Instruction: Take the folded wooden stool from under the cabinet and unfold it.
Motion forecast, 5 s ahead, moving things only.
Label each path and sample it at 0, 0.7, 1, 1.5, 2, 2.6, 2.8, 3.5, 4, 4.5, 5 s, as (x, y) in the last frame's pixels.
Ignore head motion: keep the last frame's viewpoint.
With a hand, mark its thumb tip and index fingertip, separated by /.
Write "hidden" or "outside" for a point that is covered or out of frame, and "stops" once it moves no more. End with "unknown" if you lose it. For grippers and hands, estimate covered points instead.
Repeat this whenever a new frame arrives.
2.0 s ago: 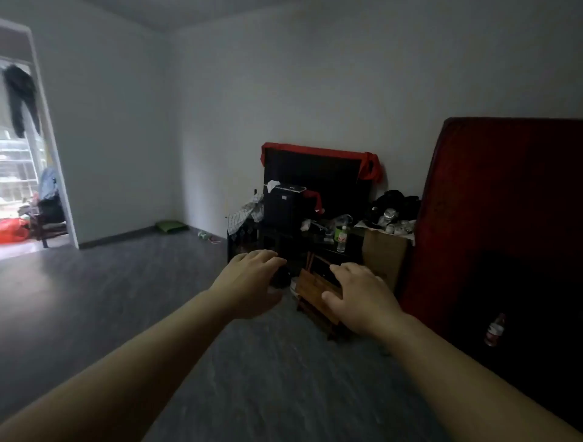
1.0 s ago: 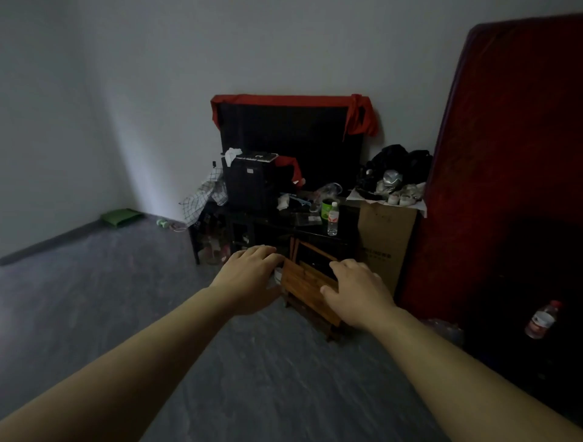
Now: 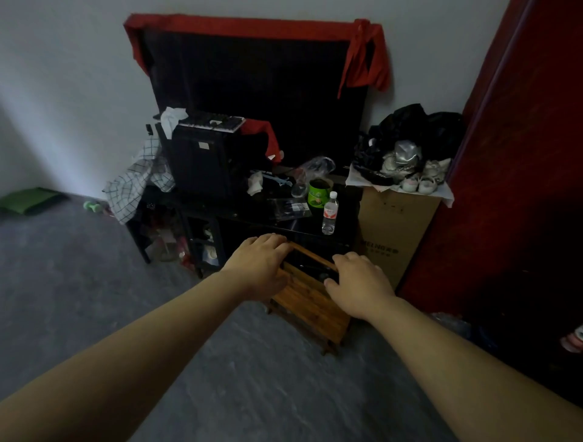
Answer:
wooden folding stool: (310, 299) (310, 299) (310, 299) (310, 299) (303, 291) (294, 303) (293, 304) (293, 308) (279, 300) (249, 306) (199, 353)
left hand: (289, 275)/(293, 242) (295, 240)/(300, 222) (290, 234)/(299, 222) (291, 246)/(301, 236) (296, 256)/(299, 246) (280, 250)/(285, 253) (277, 251)/(285, 253) (274, 254)/(280, 256) (245, 248)/(249, 248) (208, 263)/(212, 264) (130, 345)/(138, 342)
right hand: (326, 274)/(331, 261) (314, 236)/(318, 232) (313, 238)/(319, 235) (314, 246)/(322, 242) (318, 264)/(326, 256) (312, 273)/(315, 272) (307, 276)/(312, 275) (304, 281)/(310, 280) (285, 269)/(289, 268) (260, 268)/(262, 267) (200, 311)/(201, 308)

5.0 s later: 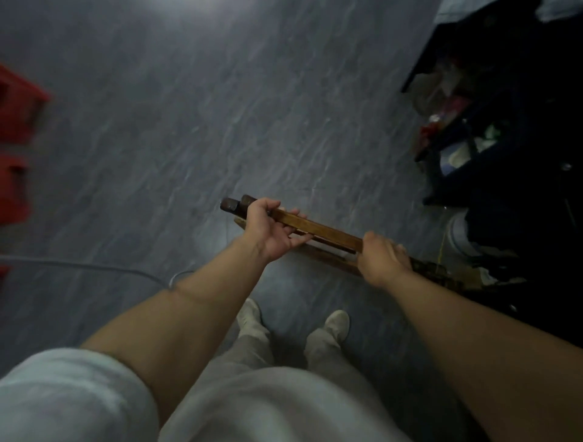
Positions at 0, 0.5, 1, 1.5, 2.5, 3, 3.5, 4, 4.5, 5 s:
wooden folding stool: (330, 242) (237, 225) (204, 198) (190, 180) (177, 194) (177, 190) (147, 198) (164, 192) (156, 193) (154, 193)
left hand: (283, 206)/(292, 208) (135, 189)/(148, 192) (101, 155)/(123, 159) (95, 142)/(109, 144) (86, 159)/(102, 162) (106, 159)/(105, 158) (130, 168)/(134, 166) (131, 171)/(133, 170) (174, 170)/(159, 176) (196, 147)/(171, 164)
right hand: (362, 249)/(367, 246) (229, 218)/(229, 216) (189, 175)/(188, 171) (173, 152)/(173, 147) (157, 170)/(153, 163) (160, 168)/(156, 161) (158, 173)/(161, 166) (154, 165)/(159, 170) (161, 167)/(162, 166) (190, 154)/(168, 160)

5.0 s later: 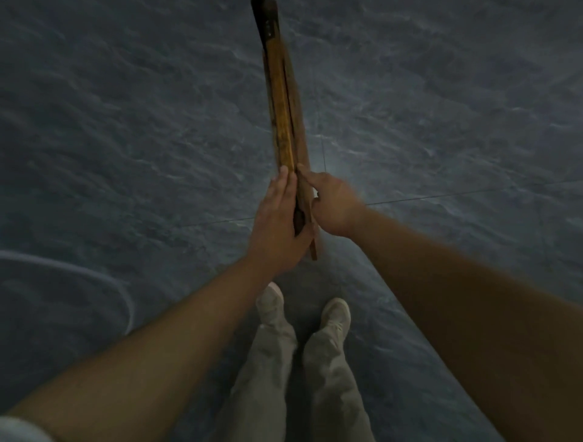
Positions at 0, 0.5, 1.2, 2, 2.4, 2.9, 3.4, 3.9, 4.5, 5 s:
wooden folding stool: (288, 132) (298, 153) (307, 150) (340, 146) (341, 149) (338, 158) (331, 166) (306, 168) (257, 153) (235, 152)
left hand: (317, 220)/(288, 175) (306, 216)/(295, 179) (320, 233)/(311, 201) (339, 251)/(351, 233) (331, 253)/(313, 244) (309, 261)/(266, 198) (307, 254)/(301, 241) (271, 253)/(249, 225) (204, 270)/(170, 233) (168, 273)/(147, 230)
right hand: (314, 204)/(302, 165) (310, 260)/(318, 216) (319, 254)/(333, 211) (361, 243)/(370, 204) (376, 247)/(381, 204) (376, 248)/(381, 204) (380, 247)/(383, 203) (382, 246)/(383, 202) (365, 257)/(358, 205) (347, 262)/(337, 207)

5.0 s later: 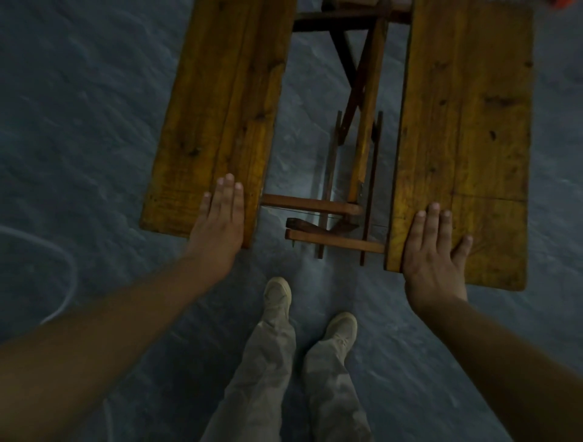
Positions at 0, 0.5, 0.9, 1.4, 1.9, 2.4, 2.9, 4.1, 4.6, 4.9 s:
wooden folding stool: (346, 132) (392, 139) (424, 139) (437, 144) (408, 161) (390, 183) (380, 195) (385, 192) (384, 166) (384, 162)
left hand: (226, 234)/(233, 182) (280, 234)/(288, 177) (321, 240)/(322, 195) (336, 238)/(334, 201) (360, 256)/(360, 215) (342, 275)/(350, 237) (337, 288)/(343, 251) (337, 285)/(345, 249) (340, 248)/(348, 215) (337, 274)/(350, 222)
right hand: (416, 273)/(430, 214) (435, 287)/(466, 231) (472, 286)/(499, 228) (474, 292)/(502, 238) (422, 280)/(439, 228) (382, 288)/(405, 251) (372, 300)/(391, 263) (370, 297)/(394, 262) (377, 260)/(395, 226) (376, 276)/(394, 233)

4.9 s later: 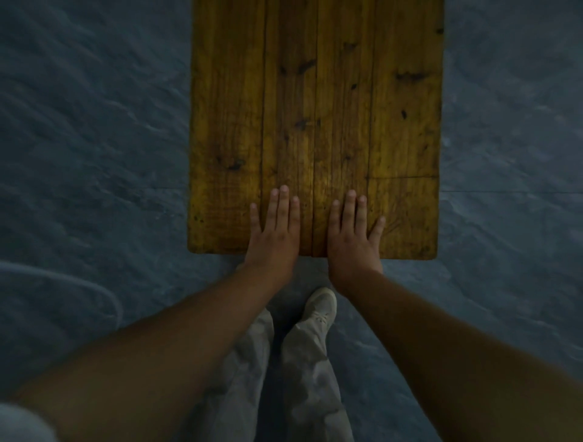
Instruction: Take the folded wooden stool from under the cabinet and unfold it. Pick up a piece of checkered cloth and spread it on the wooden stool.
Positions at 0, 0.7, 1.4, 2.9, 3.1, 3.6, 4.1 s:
left hand: (286, 259)/(288, 196) outside/(169, 243) unknown
right hand: (329, 254)/(342, 201) outside/(355, 308) unknown

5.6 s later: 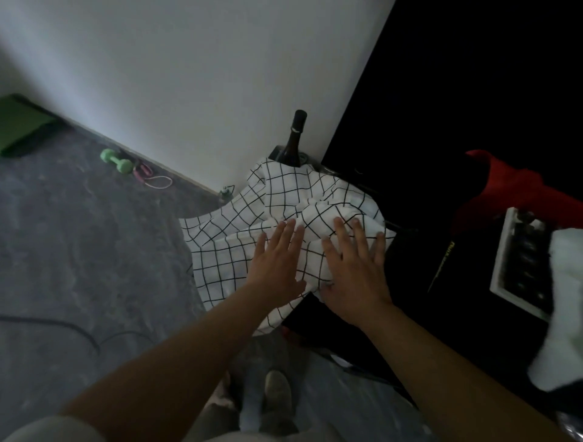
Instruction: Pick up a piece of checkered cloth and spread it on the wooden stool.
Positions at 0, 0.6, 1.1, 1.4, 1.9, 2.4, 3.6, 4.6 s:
white checkered cloth: (278, 232) (287, 242) (271, 263) (209, 278) (18, 438) outside outside outside
left hand: (309, 280)/(299, 222) (312, 254)/(305, 204) (286, 257)/(266, 203) (171, 331)/(124, 271) outside outside unknown
right hand: (322, 282)/(329, 237) (354, 242)/(358, 229) (315, 241)/(311, 220) (222, 282)/(204, 262) outside unknown

